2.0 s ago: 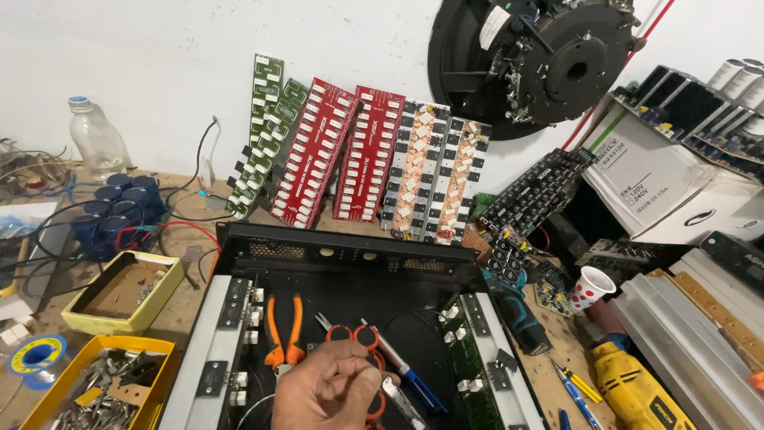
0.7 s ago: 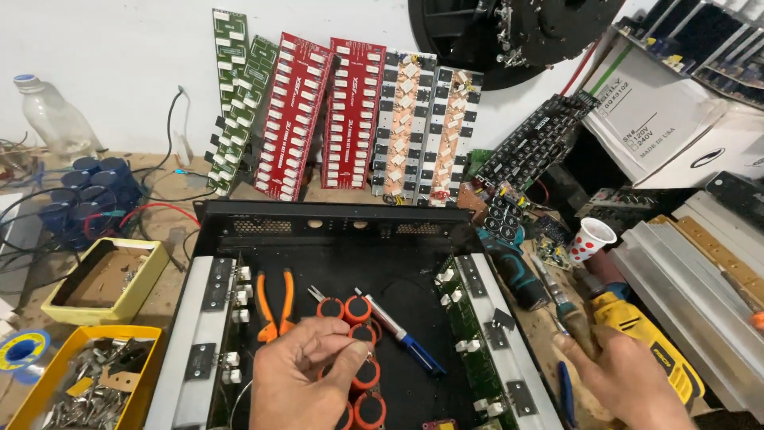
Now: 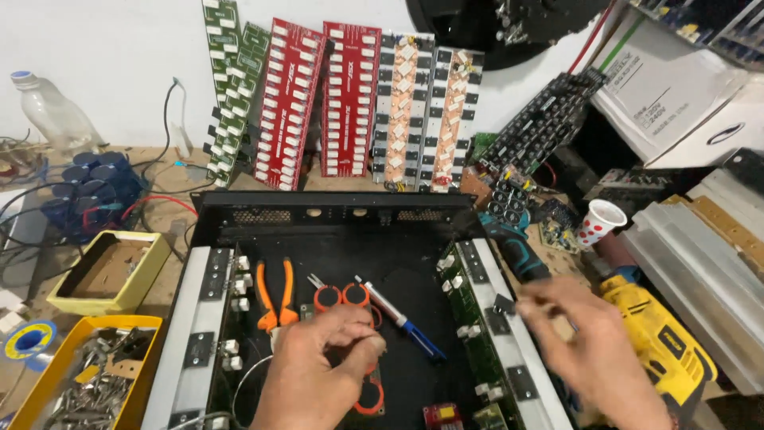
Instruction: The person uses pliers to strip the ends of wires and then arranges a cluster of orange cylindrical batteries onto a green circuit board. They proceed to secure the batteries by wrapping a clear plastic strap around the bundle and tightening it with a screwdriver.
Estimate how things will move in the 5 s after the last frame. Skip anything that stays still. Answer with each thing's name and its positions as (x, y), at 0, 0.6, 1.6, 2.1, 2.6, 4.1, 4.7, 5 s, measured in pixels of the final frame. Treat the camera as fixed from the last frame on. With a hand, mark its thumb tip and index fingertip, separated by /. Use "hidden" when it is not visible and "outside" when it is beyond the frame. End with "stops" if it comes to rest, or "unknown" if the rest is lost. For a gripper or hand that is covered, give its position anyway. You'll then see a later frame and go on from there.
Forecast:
green circuit board with orange cylinders: (356, 352) (356, 352) (352, 345) (338, 345) (345, 335) (311, 348) (321, 352) (321, 353)
left hand: (376, 341)/(376, 322) (377, 331)/(373, 311) (378, 406)/(341, 314) (314, 378)/(314, 317) (409, 360)/(345, 330) (399, 409)/(306, 310) outside/(325, 308) (378, 404)/(326, 341)
right hand: (519, 313)/(513, 301) (389, 325)/(381, 323) (411, 300)/(404, 309) (425, 335)/(419, 328) (406, 341)/(398, 338) (382, 406)/(370, 363) (398, 429)/(375, 363) outside/(369, 362)

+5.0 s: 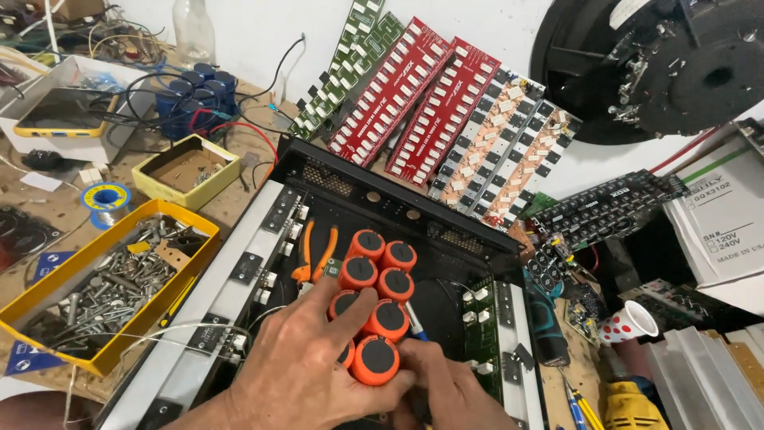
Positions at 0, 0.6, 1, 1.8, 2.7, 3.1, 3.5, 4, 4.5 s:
green circuit board with orange cylinders: (374, 306) (369, 313) (372, 306) (368, 309) (378, 319) (382, 335) (374, 363) (345, 357) (335, 369)
left hand: (404, 375)/(379, 298) (393, 378)/(374, 301) (404, 377)/(374, 294) (402, 375)/(369, 288) (403, 378)/(379, 309) (390, 379)/(365, 313) (381, 334)/(383, 342) (393, 322)/(375, 376) (402, 297)/(369, 322)
right hand: (380, 425)/(390, 342) (374, 423)/(379, 358) (384, 399)/(390, 418) (392, 402)/(386, 396) (377, 420)/(372, 409) (386, 427)/(382, 423) (433, 416)/(413, 395) (379, 380)/(363, 374) (359, 412)/(360, 420)

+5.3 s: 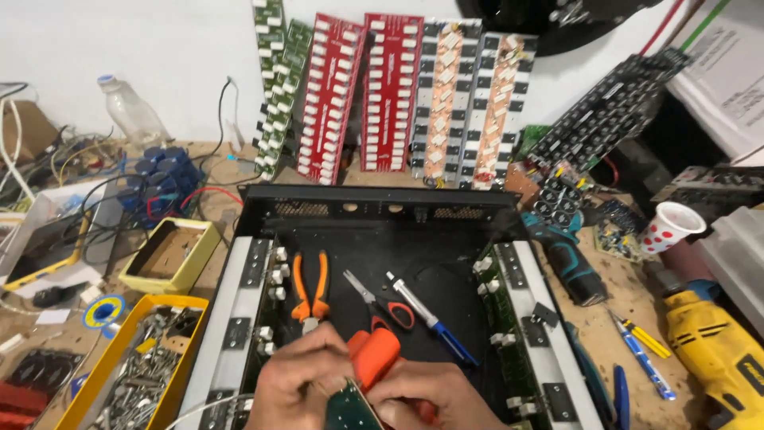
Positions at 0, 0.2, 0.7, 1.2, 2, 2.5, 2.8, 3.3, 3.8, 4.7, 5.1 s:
green circuit board with orange cylinders: (364, 388) (374, 374) (363, 385) (383, 397) (392, 377) (399, 364) (422, 362) (406, 413) (379, 373) (392, 386) (393, 386)
left hand: (341, 373)/(359, 385) (371, 344)/(372, 358) (371, 340)/(378, 344) (384, 394)/(358, 336) (388, 380)/(390, 336) (379, 365)/(390, 362) (408, 348)/(414, 363) (386, 382)/(372, 349) (369, 390)/(381, 336) (369, 375)/(397, 333) (372, 370)/(407, 342)
right hand: (378, 401)/(366, 416) (384, 380)/(372, 386) (384, 366)/(374, 361) (384, 352)/(372, 345) (401, 347)/(390, 350) (392, 350)/(399, 374) (401, 358)/(395, 363) (412, 340)/(414, 347) (410, 338)/(412, 354) (401, 334)/(415, 348) (399, 334)/(407, 342)

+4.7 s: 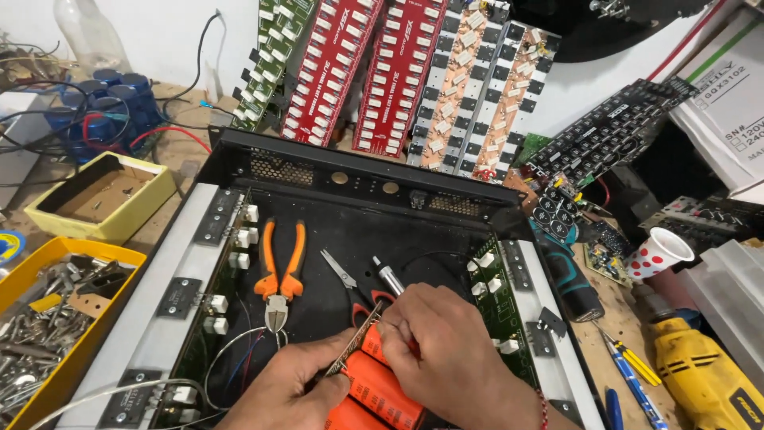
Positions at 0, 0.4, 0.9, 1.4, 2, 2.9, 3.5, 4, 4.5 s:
green circuit board with orange cylinders: (372, 388) (378, 388) (376, 386) (381, 387) (382, 383) (377, 380) (394, 374) (355, 351) (384, 366)
left hand: (345, 371)/(384, 324) (349, 366)/(395, 337) (345, 373)/(401, 346) (345, 375)/(402, 348) (354, 375)/(390, 335) (356, 376)/(400, 343) (361, 372)/(387, 326) (349, 371)/(318, 323) (301, 368)/(324, 293)
right hand: (392, 325)/(408, 343) (389, 325)/(398, 335) (384, 327)/(392, 339) (388, 327)/(395, 341) (388, 330)/(393, 345) (390, 335)/(392, 341) (422, 315)/(416, 318) (369, 417)/(374, 341) outside/(388, 330)

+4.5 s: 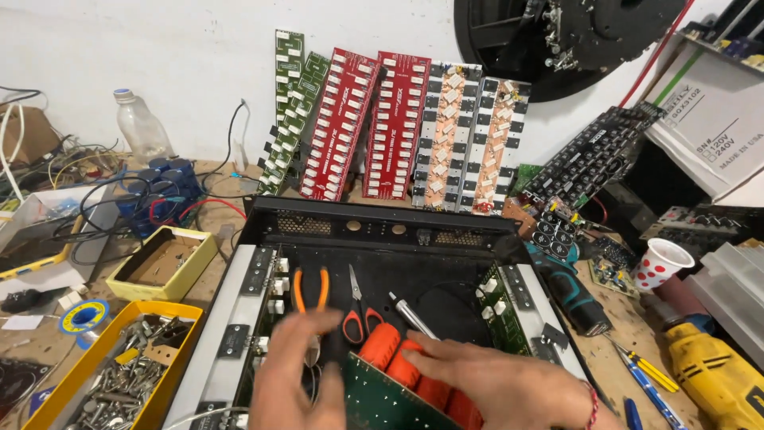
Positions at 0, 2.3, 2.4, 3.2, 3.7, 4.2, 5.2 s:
silver solder wire: (203, 416) outside outside outside outside outside outside
left hand: (332, 394)/(346, 327) outside outside/(265, 429) (300, 395)/(318, 361) (301, 402)/(317, 371) stops

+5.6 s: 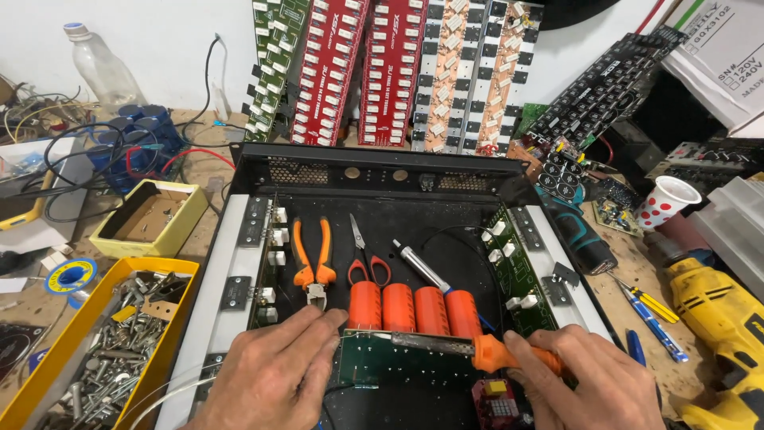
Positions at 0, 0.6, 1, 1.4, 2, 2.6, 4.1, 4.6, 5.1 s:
silver solder wire: (179, 387) (179, 386) (182, 386) (182, 384) (185, 383) (189, 384) (203, 379) stops
left hand: (330, 345)/(344, 313) (332, 347)/(346, 315) (334, 347)/(348, 314) (336, 350)/(350, 313) (343, 349)/(355, 319) (344, 351)/(354, 318) (361, 345)/(363, 318) (336, 349)/(356, 318) (346, 335)/(354, 321)
right hand: (514, 354)/(501, 327) (514, 351)/(499, 325) (514, 351)/(501, 324) (518, 351)/(502, 325) (527, 351)/(507, 326) (516, 353)/(501, 327) (523, 356)/(505, 333) (528, 356)/(516, 332) (527, 356)/(511, 326)

